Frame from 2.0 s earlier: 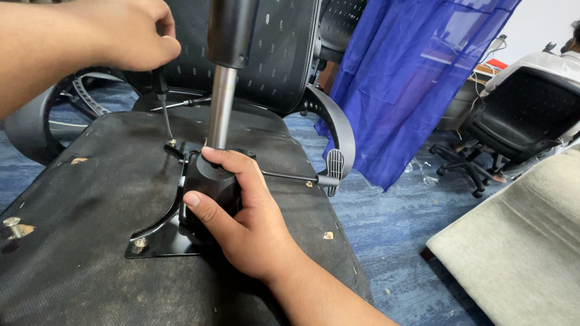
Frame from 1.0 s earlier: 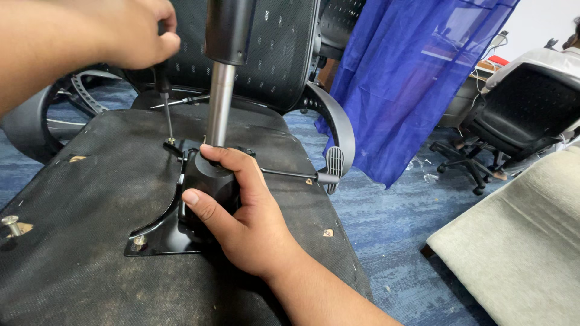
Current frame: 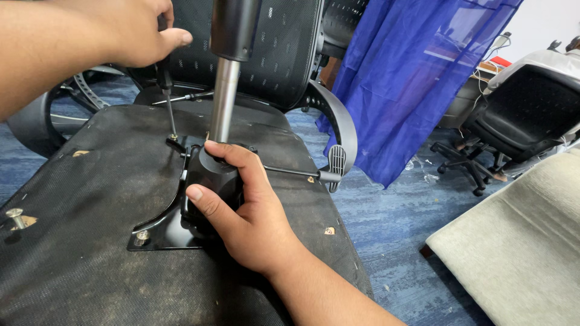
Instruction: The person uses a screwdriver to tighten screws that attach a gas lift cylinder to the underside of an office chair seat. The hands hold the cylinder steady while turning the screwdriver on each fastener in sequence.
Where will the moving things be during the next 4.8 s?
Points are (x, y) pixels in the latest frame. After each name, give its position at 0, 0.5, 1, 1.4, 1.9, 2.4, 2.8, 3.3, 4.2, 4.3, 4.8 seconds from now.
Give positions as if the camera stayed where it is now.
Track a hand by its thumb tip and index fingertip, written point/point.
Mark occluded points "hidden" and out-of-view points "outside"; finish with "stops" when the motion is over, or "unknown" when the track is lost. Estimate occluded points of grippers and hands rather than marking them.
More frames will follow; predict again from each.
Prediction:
left hand: (187, 37)/(164, 23) (178, 42)/(165, 32) (182, 33)/(163, 24) (176, 32)/(166, 21) (176, 38)/(162, 34) (176, 39)/(166, 24) (178, 43)/(170, 31) (189, 39)/(163, 32) (185, 43)/(175, 31) (186, 42)/(168, 29) (185, 41)/(175, 31)

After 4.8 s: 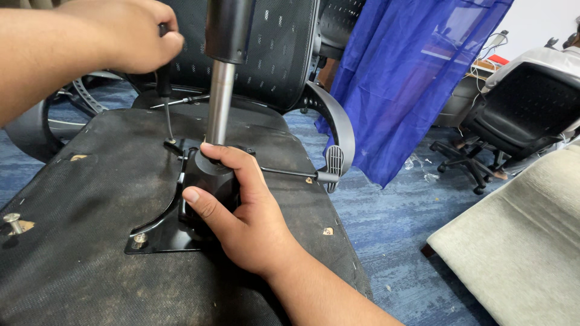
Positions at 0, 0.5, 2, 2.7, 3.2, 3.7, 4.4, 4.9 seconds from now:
black-handled screwdriver: (164, 91) (165, 91) (166, 90) (167, 91) (169, 89) (154, 77) (274, 155) (294, 171)
left hand: (180, 43)/(171, 34) (178, 42)/(166, 34) (182, 50)/(170, 41) (188, 50)/(175, 29) (182, 53)/(168, 27) (180, 50)/(117, 40) (257, 184)/(243, 150) (190, 125)/(187, 112)
right hand: (188, 199)/(203, 152) (190, 199)/(204, 153) (191, 197)/(207, 152) (192, 198)/(206, 155) (188, 197)/(205, 152) (189, 205)/(204, 157) (239, 172)/(275, 132) (269, 202)/(281, 176)

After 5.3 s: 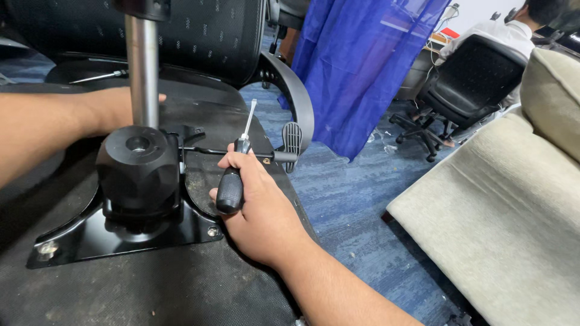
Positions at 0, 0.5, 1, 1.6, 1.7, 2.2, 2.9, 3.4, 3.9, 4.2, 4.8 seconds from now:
black-handled screwdriver: (239, 156) (239, 154) (236, 156) (239, 155) (242, 154) (280, 145) (222, 140) (234, 124) (243, 117) (281, 125) (296, 118)
silver screw: hidden hidden (132, 121) (90, 84) hidden hidden hidden (187, 142) hidden hidden hidden
left hand: (157, 118)/(150, 106) (146, 124)/(136, 116) (129, 120)/(130, 121) (99, 92)/(90, 88) (86, 75)/(81, 76) (139, 86)/(134, 73) (185, 118)/(197, 130) (160, 122)/(181, 147) (141, 105)/(168, 123) (153, 96)/(140, 63) (161, 152)/(158, 134)
right hand: (215, 196)/(224, 165) (216, 194)/(223, 163) (217, 196)/(221, 166) (210, 197)/(223, 164) (207, 198)/(226, 161) (222, 174)/(261, 147) (186, 158)/(188, 118) (187, 165)/(192, 135) (204, 145)/(217, 131) (226, 110)/(236, 110) (251, 85)/(259, 93)

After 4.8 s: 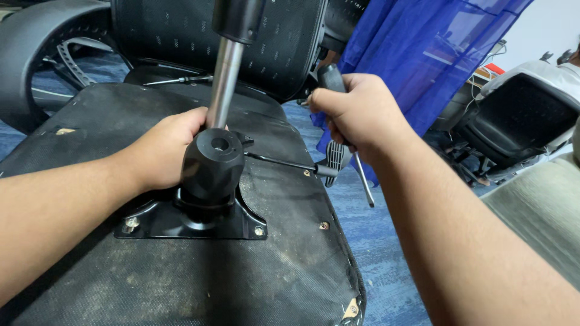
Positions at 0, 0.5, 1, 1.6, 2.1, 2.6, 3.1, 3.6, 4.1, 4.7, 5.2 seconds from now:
black-handled screwdriver: (347, 134) (330, 125) (274, 119) (266, 123) (257, 129) (258, 135) (262, 138) (261, 128) (292, 140) (289, 149) (286, 147)
silver screw: hidden hidden hidden hidden hidden hidden hidden hidden (257, 119) (256, 134) (252, 135)
right hand: (311, 102)/(317, 109) (293, 110)/(302, 108) (263, 137)/(269, 128) (263, 141)/(266, 130) (251, 151)/(256, 135) (255, 151)/(259, 135) (263, 155)/(264, 144) (256, 144)/(266, 130) (259, 118)/(260, 122) (256, 136)/(260, 138) (255, 135)/(260, 138)

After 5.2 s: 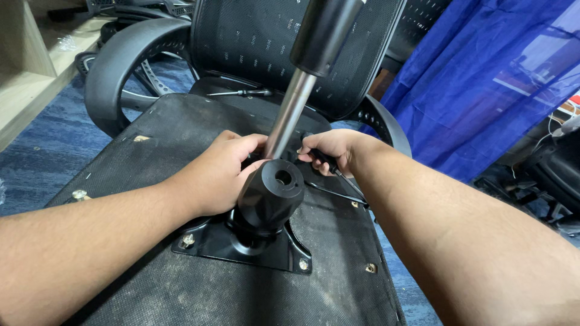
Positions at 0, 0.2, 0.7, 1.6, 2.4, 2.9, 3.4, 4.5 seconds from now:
black-handled screwdriver: (333, 167) (333, 168) (332, 167) (329, 158) (338, 170) (344, 177) stops
right hand: (301, 152)/(306, 154) (301, 151)/(306, 156) (301, 152)/(312, 156) (300, 140)/(308, 128) (299, 147)/(303, 144) (306, 157)/(307, 151) (298, 155)/(301, 154) (299, 155)/(297, 154)

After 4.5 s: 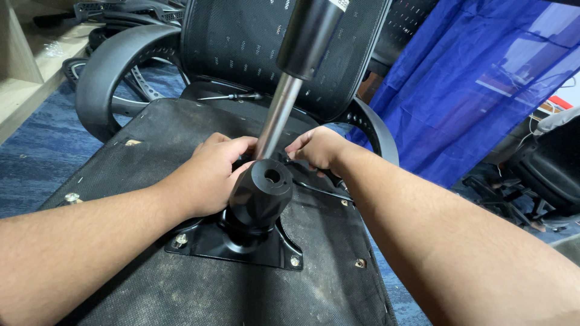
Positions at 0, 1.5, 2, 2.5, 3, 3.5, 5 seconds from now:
black-handled screwdriver: (334, 178) (353, 116) (352, 138) (347, 144) (340, 145) (338, 139) (334, 124)
right hand: (290, 157)/(288, 156) (367, 88)/(383, 77) (372, 133)/(384, 124) (366, 132)/(376, 126) (356, 132)/(366, 126) (353, 126)/(365, 120) (344, 103)/(354, 104)

